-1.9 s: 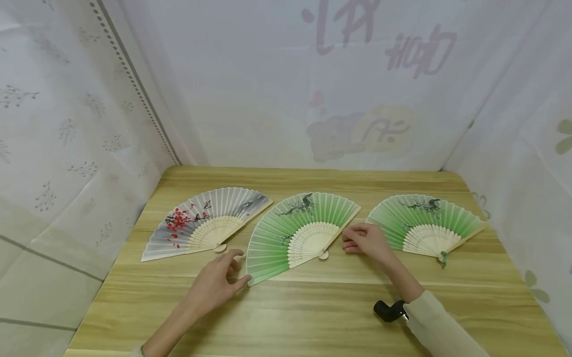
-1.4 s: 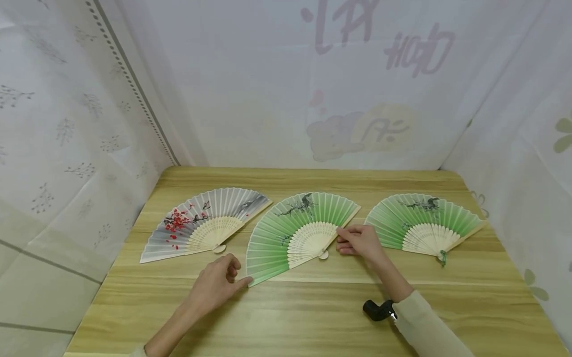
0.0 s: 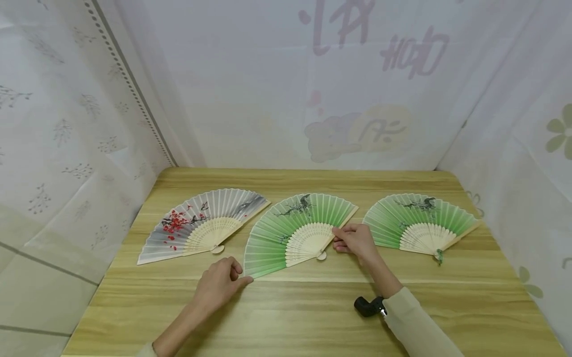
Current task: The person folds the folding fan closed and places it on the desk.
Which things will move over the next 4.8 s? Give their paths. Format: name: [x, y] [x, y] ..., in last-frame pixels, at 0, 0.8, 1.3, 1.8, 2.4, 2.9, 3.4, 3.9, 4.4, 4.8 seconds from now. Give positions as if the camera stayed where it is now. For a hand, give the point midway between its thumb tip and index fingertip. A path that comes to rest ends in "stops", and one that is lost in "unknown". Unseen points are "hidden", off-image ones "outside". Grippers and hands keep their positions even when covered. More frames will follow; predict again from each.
green folding fan with bamboo ribs: [298, 229] [298, 225] [303, 211] [311, 199] [311, 194] [313, 189] [312, 189] [311, 186] stops
left hand: [238, 279] [236, 277] [237, 263] [238, 243] [238, 225] [236, 214] [236, 205] [235, 203] [234, 199] [233, 197]
right hand: [328, 233] [328, 232] [333, 223] [339, 218] [339, 218] [338, 217] [336, 216] [335, 214] [332, 211] [332, 210]

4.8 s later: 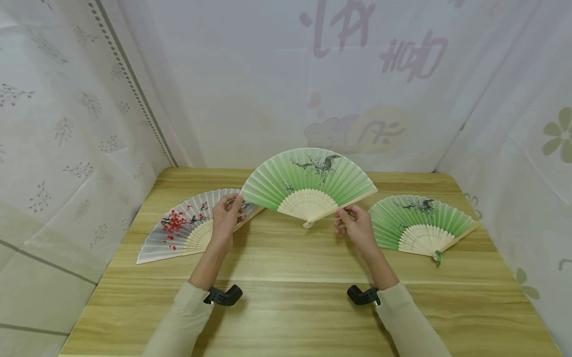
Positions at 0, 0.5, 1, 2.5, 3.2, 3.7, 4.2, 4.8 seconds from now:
left hand: [233, 197] [235, 194] [234, 193] [237, 190] [238, 190] [239, 189] stops

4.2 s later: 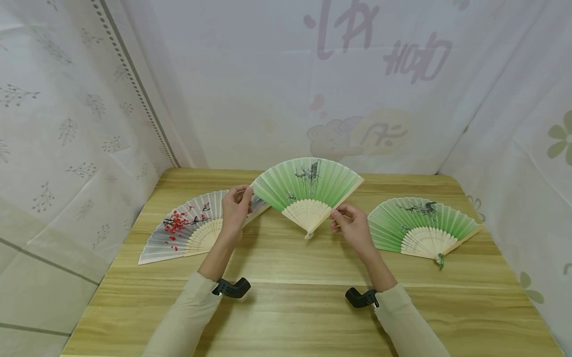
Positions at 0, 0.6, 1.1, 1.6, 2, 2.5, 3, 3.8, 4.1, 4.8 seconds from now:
left hand: [243, 190] [245, 189] [245, 188] [248, 187] [250, 185] [250, 186] [251, 184] [253, 183] stops

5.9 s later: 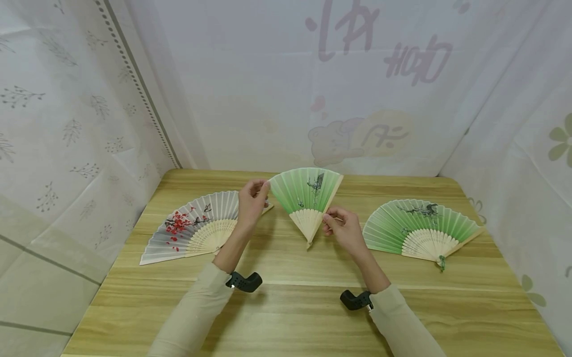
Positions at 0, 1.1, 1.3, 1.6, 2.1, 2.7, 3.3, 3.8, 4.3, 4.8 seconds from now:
left hand: [261, 183] [267, 184] [268, 184] [268, 184] [273, 185] [274, 185] stops
right hand: [316, 218] [315, 219] [315, 219] [315, 219] [313, 219] [312, 220] [311, 220] [309, 220] [306, 223] [303, 224]

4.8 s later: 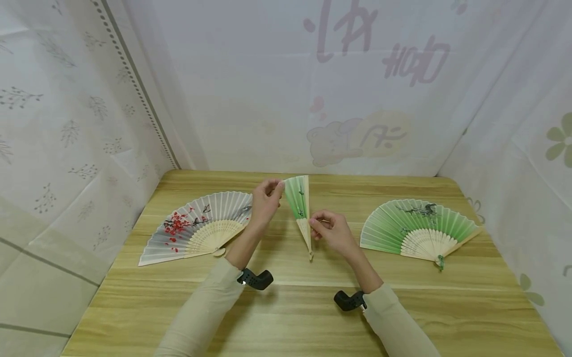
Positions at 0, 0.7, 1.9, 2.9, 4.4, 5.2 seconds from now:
left hand: [276, 184] [278, 185] [280, 183] [280, 183] [291, 198] [297, 215]

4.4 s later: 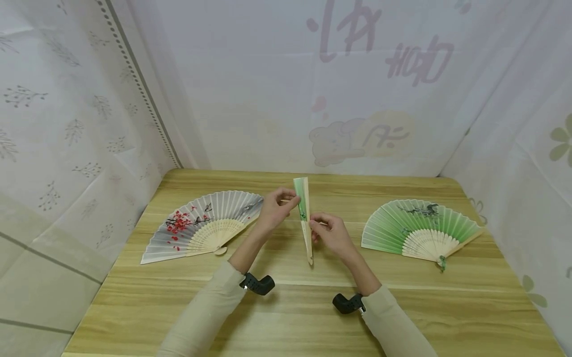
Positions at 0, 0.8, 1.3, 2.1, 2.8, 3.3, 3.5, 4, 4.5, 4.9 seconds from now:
green folding fan with bamboo ribs: [304, 219] [309, 218] [308, 221] [309, 227] [311, 232] [310, 235] stops
left hand: [292, 198] [298, 214] [299, 219] [298, 227] [299, 231] [299, 234] [299, 236] [297, 236] [278, 230] [243, 227]
right hand: [301, 222] [305, 218] [307, 221] [307, 226] [307, 231] [307, 233] [307, 235] [309, 236] [301, 227] [284, 222]

